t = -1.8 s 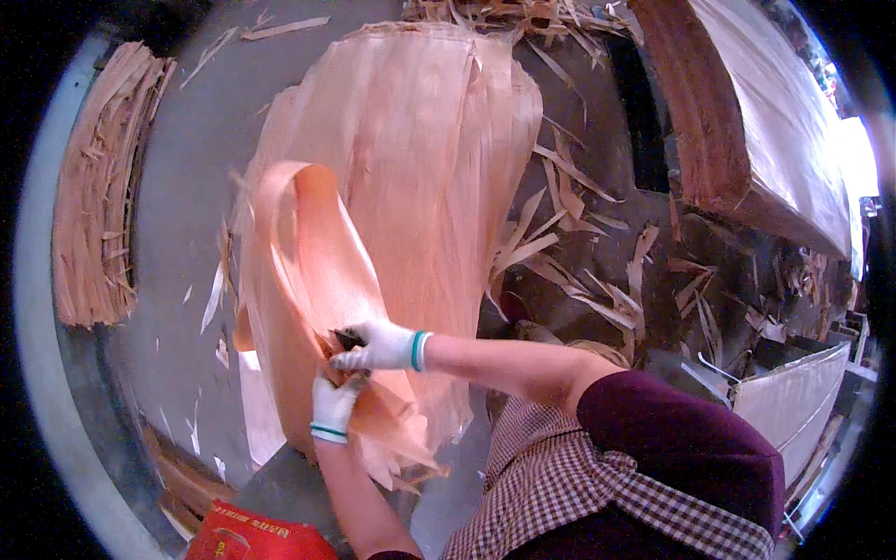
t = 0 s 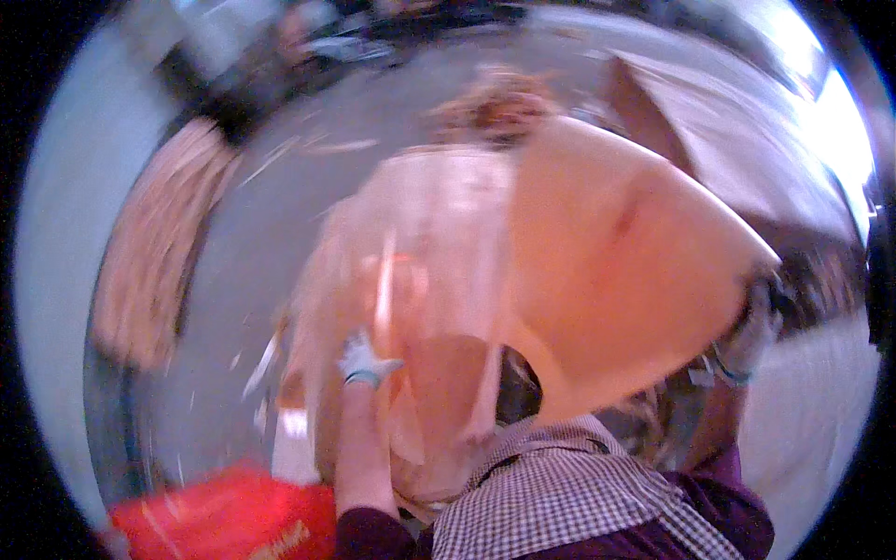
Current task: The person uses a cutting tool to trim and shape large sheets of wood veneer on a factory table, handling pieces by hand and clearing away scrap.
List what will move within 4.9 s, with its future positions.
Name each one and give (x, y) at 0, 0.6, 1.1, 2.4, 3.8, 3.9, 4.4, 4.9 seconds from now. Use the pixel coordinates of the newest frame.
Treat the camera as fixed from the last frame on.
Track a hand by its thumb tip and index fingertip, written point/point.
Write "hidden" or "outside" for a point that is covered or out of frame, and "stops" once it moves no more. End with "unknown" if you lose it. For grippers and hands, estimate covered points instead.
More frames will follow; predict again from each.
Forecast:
left hand: (403, 364)/(363, 330) (670, 464)/(678, 416) outside unknown

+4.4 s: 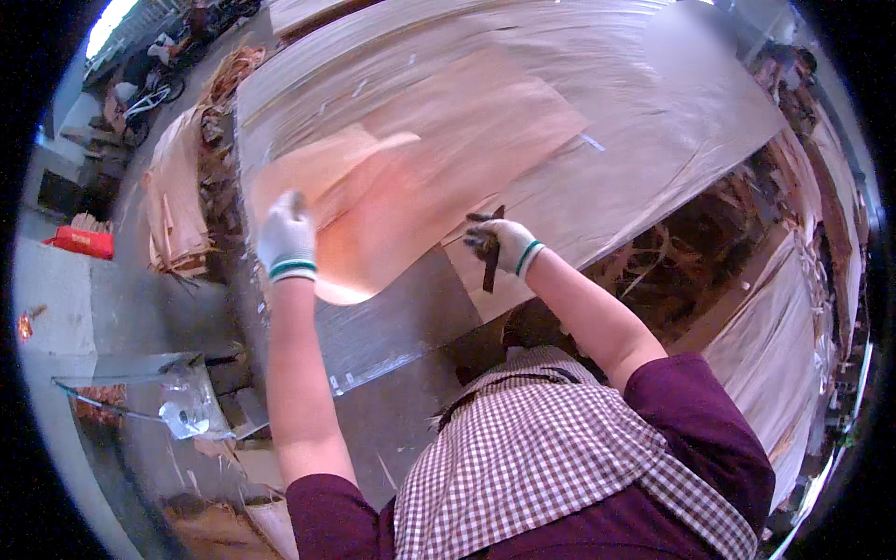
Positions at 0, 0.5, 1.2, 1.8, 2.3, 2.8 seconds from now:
orange wood veneer sheet: (413, 175) (322, 234) (343, 225) (384, 229) (442, 237) (452, 236)
black cutting knife: (491, 252) (481, 244) (486, 195) (601, 238) (609, 242) (612, 245)
left hand: (299, 209)/(291, 202) (215, 366)/(221, 350) (205, 337)/(210, 328) (303, 350)/(307, 346) (325, 371)/(327, 369) (330, 381)/(332, 379)
right hand: (476, 226)/(471, 220) (467, 217)/(457, 210) (462, 168)/(455, 165) (600, 214)/(593, 203) (598, 236)/(594, 222) (600, 237)/(596, 233)

